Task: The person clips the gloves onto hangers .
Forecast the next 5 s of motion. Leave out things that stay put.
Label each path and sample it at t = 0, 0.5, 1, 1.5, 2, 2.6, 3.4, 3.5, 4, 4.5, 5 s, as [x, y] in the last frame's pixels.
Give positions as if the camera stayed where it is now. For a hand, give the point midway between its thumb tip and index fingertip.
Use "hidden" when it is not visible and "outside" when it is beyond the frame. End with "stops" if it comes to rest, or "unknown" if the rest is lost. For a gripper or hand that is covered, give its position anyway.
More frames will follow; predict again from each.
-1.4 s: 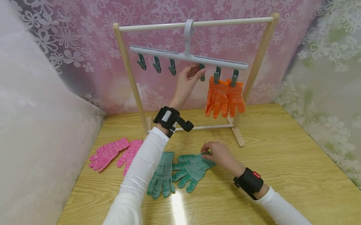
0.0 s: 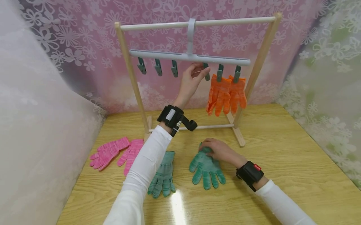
green knit glove: [206, 167] [206, 164] [206, 164] [206, 160] [201, 145] [200, 128] [203, 112] [204, 110] [204, 106] [204, 103] [203, 102]
right hand: [206, 151] [210, 147] [209, 148] [208, 141] [205, 128] [205, 115] [207, 97] [208, 95] [209, 89] [209, 85] [209, 83]

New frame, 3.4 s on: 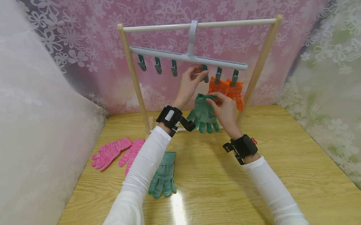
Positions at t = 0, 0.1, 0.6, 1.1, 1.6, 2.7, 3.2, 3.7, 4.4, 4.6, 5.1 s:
green knit glove: [204, 113] [205, 111] [205, 107] [205, 104] [205, 102] [204, 103] [205, 101] [205, 100] [208, 98] stops
left hand: [208, 70] [208, 70] [208, 70] [207, 69] [208, 69] [207, 69] [207, 69] [208, 69] [208, 69] [206, 70] [204, 76]
right hand: [208, 98] [209, 96] [210, 90] [210, 86] [210, 84] [209, 84] [210, 81] [211, 79] [213, 83] [212, 88] [212, 97]

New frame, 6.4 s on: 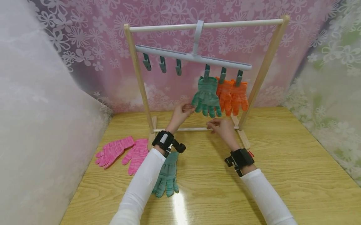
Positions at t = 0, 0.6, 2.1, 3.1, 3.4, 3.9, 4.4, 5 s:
green knit glove: [167, 174] [167, 174] [167, 174] [164, 171] [164, 171] [165, 170] [168, 167] [170, 158]
left hand: [196, 105] [187, 110] [169, 138] [168, 152] [168, 153] [170, 152] [174, 148] [176, 138]
right hand: [209, 124] [193, 112] [174, 64] [181, 69] [182, 69] stops

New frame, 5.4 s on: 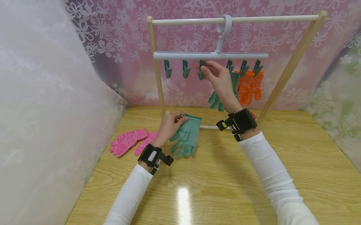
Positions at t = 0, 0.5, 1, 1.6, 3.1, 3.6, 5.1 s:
green knit glove: [188, 134] [193, 112] [195, 106] [200, 103] [201, 101] [203, 99] [203, 96]
left hand: [190, 116] [191, 95] [195, 87] [199, 84] [200, 82] [200, 80] [200, 87]
right hand: [203, 66] [204, 65] [205, 65] [205, 63] [206, 63] [207, 63] [209, 71]

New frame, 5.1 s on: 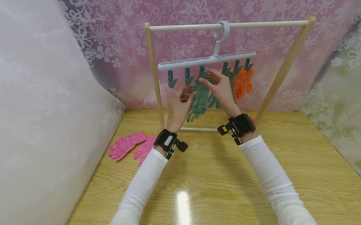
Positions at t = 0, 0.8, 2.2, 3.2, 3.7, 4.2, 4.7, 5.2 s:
pink knit glove: [146, 148] [146, 148] [146, 148] [146, 148] [146, 148] [146, 148] [149, 153] [150, 160]
left hand: [197, 90] [193, 104] [191, 111] [188, 115] [167, 118] [160, 137] [160, 146] [160, 155]
right hand: [205, 74] [213, 80] [188, 72] stops

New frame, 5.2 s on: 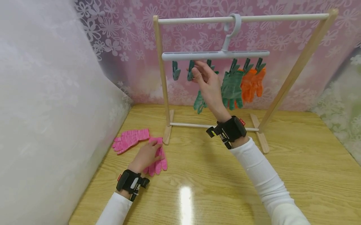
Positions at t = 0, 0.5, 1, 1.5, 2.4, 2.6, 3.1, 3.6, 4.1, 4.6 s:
pink knit glove: [155, 157] [161, 170] [179, 168] [181, 165] [186, 164] [189, 163] [193, 143] [191, 126] [190, 112] [189, 105]
left hand: [165, 151] [170, 162] [187, 162] [193, 151] [188, 150] [190, 146] [194, 131] [191, 113] [190, 99] [190, 91]

